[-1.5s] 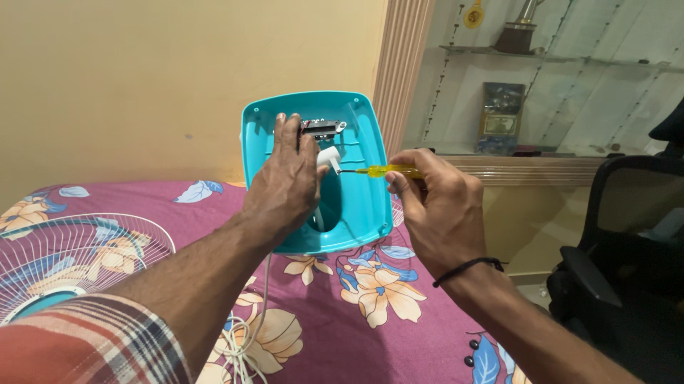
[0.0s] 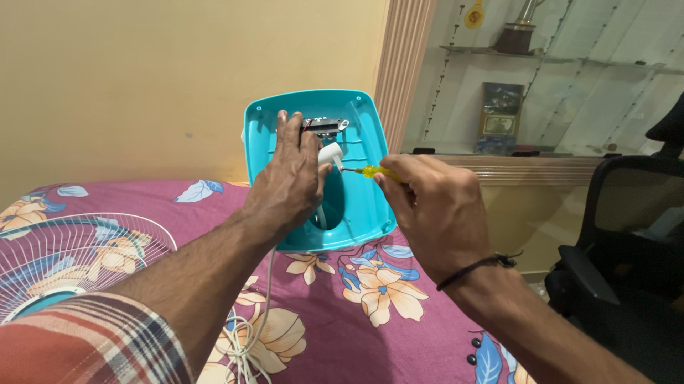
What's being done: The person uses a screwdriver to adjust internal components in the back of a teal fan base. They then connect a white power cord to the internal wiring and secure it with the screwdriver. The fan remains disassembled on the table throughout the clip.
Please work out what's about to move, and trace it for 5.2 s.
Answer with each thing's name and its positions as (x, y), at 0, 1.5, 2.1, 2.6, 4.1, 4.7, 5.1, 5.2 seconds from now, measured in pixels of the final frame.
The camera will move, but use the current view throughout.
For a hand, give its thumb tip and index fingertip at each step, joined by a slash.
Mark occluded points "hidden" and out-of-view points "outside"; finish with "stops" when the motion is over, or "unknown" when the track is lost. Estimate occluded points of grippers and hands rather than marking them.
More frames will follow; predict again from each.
right hand: (379, 174)/(383, 166) (395, 157)/(394, 184) (394, 177)/(395, 158) (385, 175)/(385, 159) (381, 176)/(382, 164) (378, 182)/(380, 170) stops

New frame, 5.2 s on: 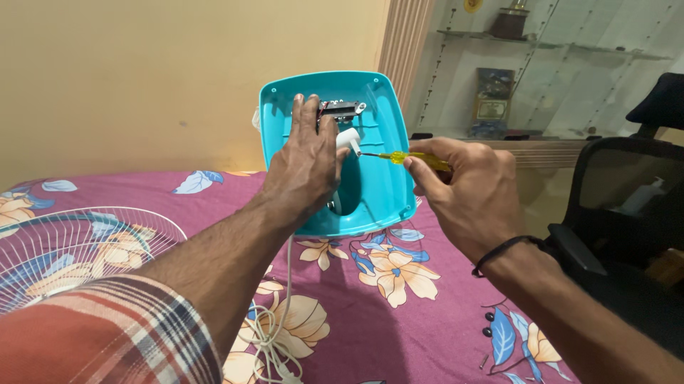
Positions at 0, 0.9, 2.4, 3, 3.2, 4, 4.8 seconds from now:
yellow screwdriver: (403, 158) (399, 156) (392, 150) (390, 145) (382, 143) (407, 151) (401, 158)
right hand: (410, 159)/(409, 148) (404, 157)/(406, 142) (395, 154)/(399, 145) (390, 140)/(398, 139) (384, 133)/(398, 131) (415, 151)/(411, 141) (409, 162)/(408, 150)

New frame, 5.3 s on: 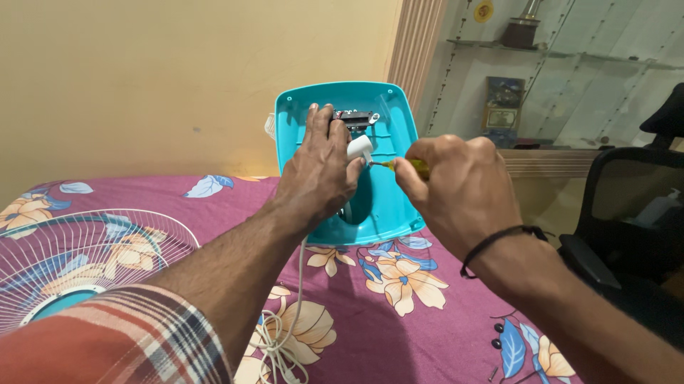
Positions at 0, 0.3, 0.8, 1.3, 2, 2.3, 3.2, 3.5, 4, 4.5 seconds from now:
left hand: (361, 163)/(342, 133) (362, 161)/(341, 127) (365, 162)/(344, 131) (366, 162)/(344, 128) (362, 161)/(354, 144) (359, 155)/(347, 137) stops
right hand: (397, 163)/(408, 162) (398, 151)/(413, 158) (389, 171)/(403, 164) (402, 154)/(411, 158) (410, 162)/(419, 183) (408, 163)/(410, 169) (392, 151)/(403, 155) (402, 153)/(404, 171) (404, 178)/(400, 168) (405, 173)/(397, 166)

